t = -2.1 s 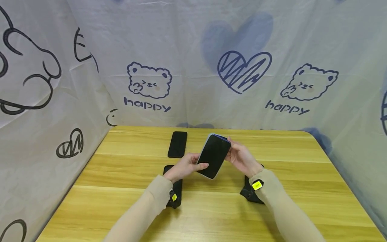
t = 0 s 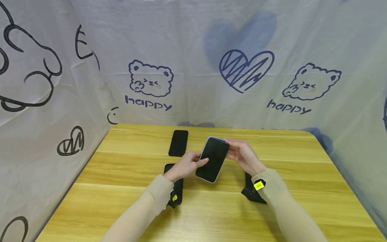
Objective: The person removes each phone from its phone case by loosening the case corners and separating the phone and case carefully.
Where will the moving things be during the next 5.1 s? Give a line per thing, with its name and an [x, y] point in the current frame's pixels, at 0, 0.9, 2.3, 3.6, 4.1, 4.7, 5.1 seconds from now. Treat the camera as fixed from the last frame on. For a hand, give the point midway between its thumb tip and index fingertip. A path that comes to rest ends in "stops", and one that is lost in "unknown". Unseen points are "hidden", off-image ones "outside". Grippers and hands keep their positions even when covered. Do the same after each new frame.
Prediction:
dark phone with blue edges: [212, 160] [208, 147] [207, 143] [213, 146] stops
light blue phone case: [212, 161] [208, 147] [207, 144] [211, 146] [213, 147] [211, 146] [209, 146]
left hand: [206, 160] [204, 146] [203, 144] [207, 146] stops
right hand: [221, 140] [224, 145] [217, 147] [219, 152] stops

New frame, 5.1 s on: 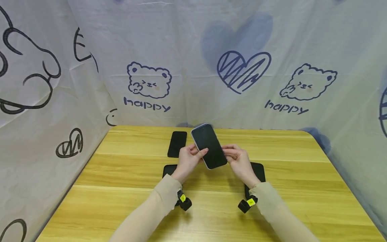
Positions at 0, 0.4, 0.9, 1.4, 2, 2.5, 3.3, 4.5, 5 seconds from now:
dark phone with blue edges: [210, 146] [209, 145] [209, 145] [210, 145] [212, 146] [222, 144] [228, 144] [221, 146] [214, 144]
light blue phone case: [208, 147] [207, 146] [206, 146] [205, 146] [206, 150] [209, 158] [206, 174] [201, 187] [202, 188]
left hand: [205, 145] [204, 145] [204, 144] [205, 145] [206, 147] [205, 155] [203, 172] [194, 184] [193, 184]
right hand: [220, 152] [219, 151] [218, 151] [212, 150] [214, 151] [224, 149] [228, 148] [221, 150] [214, 147]

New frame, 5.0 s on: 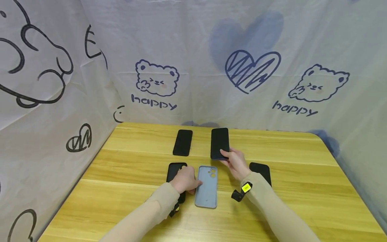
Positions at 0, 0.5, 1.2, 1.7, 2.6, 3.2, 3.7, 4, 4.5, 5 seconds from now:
dark phone with blue edges: [220, 144] [213, 144] [210, 144] stops
left hand: [198, 182] [197, 182] [198, 183] [198, 183] [198, 183] [198, 183] [198, 182] [197, 180] [213, 165] [242, 168]
right hand: [219, 146] [212, 146] [210, 146] [212, 148] [211, 151] [210, 152] [210, 152] [213, 149] [241, 143] [264, 151]

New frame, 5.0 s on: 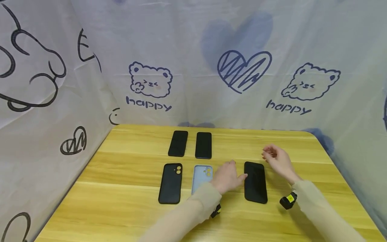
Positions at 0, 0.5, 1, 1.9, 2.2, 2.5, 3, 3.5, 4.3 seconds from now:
dark phone with pale teal edges: [255, 182] [255, 182] [256, 182] [248, 178] [244, 176] [240, 175] [231, 164] [224, 157] [216, 156]
black phone case: [255, 183] [255, 183] [256, 182] [248, 179] [244, 177] [240, 176] [231, 165] [224, 158] [216, 157]
left hand: [236, 167] [250, 173] [252, 176] [245, 176] [238, 169] [233, 166] [227, 161] [219, 155] [213, 156]
right hand: [258, 150] [263, 153] [266, 154] [265, 156] [261, 155] [259, 154] [252, 154] [238, 140] [223, 139]

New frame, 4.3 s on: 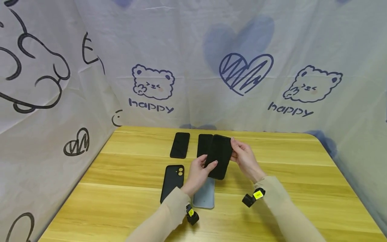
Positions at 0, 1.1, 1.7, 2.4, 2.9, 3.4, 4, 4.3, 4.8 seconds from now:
dark phone with pale teal edges: [218, 157] [216, 159] [216, 160] [219, 162] [216, 160] [216, 162] [210, 143] stops
black phone case: [218, 157] [216, 159] [216, 160] [218, 161] [216, 160] [216, 162] [210, 144] stops
left hand: [215, 158] [212, 161] [211, 161] [213, 165] [214, 163] [213, 162] [209, 147] stops
right hand: [225, 140] [223, 142] [223, 143] [227, 143] [224, 141] [222, 142] [224, 150] stops

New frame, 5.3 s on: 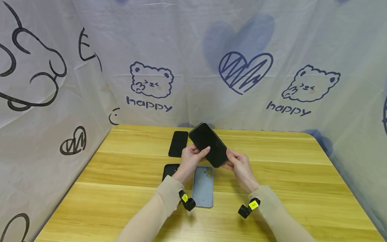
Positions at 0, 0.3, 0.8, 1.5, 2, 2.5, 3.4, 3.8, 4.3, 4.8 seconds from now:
dark phone with pale teal edges: [209, 145] [209, 145] [211, 146] [215, 147] [215, 151] [215, 150] [212, 147] stops
black phone case: [209, 145] [209, 145] [211, 146] [215, 148] [214, 151] [214, 151] [212, 147] [208, 147] stops
right hand: [220, 147] [222, 148] [224, 150] [222, 153] [225, 153] [224, 151] [226, 152] [222, 156] [218, 158] [215, 155]

